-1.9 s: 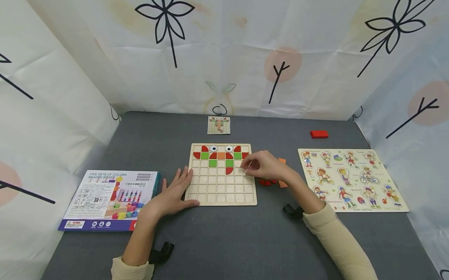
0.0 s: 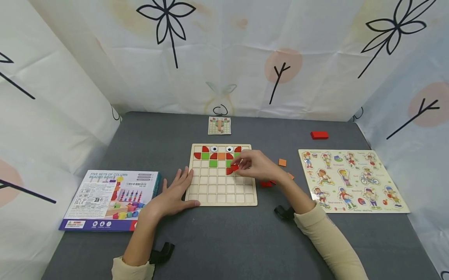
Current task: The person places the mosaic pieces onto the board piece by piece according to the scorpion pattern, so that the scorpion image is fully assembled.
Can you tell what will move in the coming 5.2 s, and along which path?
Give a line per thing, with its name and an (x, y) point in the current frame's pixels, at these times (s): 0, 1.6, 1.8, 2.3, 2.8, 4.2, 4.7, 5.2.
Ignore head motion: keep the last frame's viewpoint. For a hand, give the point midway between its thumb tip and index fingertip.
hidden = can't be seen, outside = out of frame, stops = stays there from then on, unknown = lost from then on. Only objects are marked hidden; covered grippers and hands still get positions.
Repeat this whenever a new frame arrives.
red quarter-circle tile: (234, 167) (213, 171) stops
orange square tile: (283, 163) (283, 163) (283, 163) (283, 163) (282, 163) (234, 162) (224, 163) (221, 164)
right hand: (233, 169) (214, 172) (219, 172) (247, 170) (279, 163) (233, 164) (221, 164) (220, 166)

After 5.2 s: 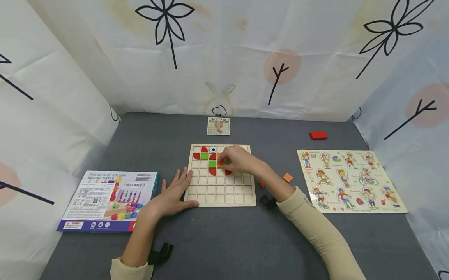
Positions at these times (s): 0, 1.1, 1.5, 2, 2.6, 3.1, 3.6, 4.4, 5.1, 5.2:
orange square tile: (288, 177) (288, 177) (287, 178) (282, 173) (253, 170) (229, 171) (220, 172) stops
right hand: (219, 166) (278, 177) (286, 179) (281, 175) (252, 172) (226, 173) (219, 173) (233, 174) (272, 183) (275, 184)

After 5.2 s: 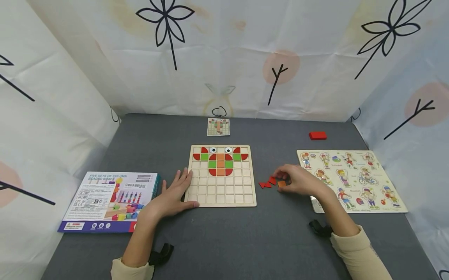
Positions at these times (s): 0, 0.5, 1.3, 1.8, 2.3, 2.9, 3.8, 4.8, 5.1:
orange square tile: (282, 184) (281, 185) (249, 179) (228, 180) (221, 181) stops
right hand: (275, 185) (279, 185) (247, 181) (226, 182) (219, 182) (219, 183) (231, 184) (271, 183) (271, 184)

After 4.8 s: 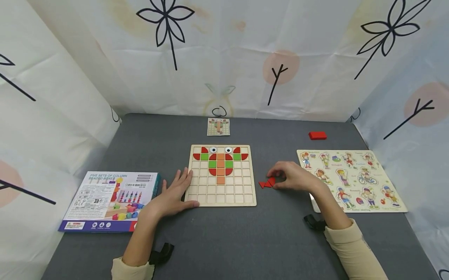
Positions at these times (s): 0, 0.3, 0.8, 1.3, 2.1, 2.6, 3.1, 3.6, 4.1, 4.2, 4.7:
red quarter-circle tile: (272, 180) (272, 181) (273, 182) (272, 180) (232, 184) (221, 189) stops
right hand: (271, 183) (271, 184) (272, 184) (272, 182) (233, 187) (222, 189) (220, 191) (220, 192) (220, 192) (220, 191) (240, 184)

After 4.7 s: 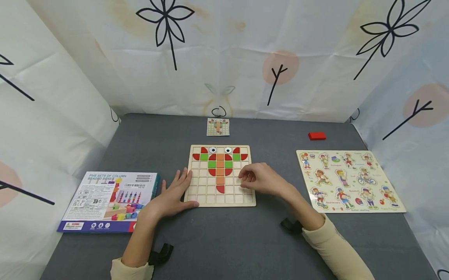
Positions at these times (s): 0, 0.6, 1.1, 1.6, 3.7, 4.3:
red triangle tile: (266, 184) (266, 184) (267, 186) (254, 184) (229, 190) (229, 190)
right hand: (240, 184) (264, 185) (267, 186) (253, 185) (255, 183) (260, 188)

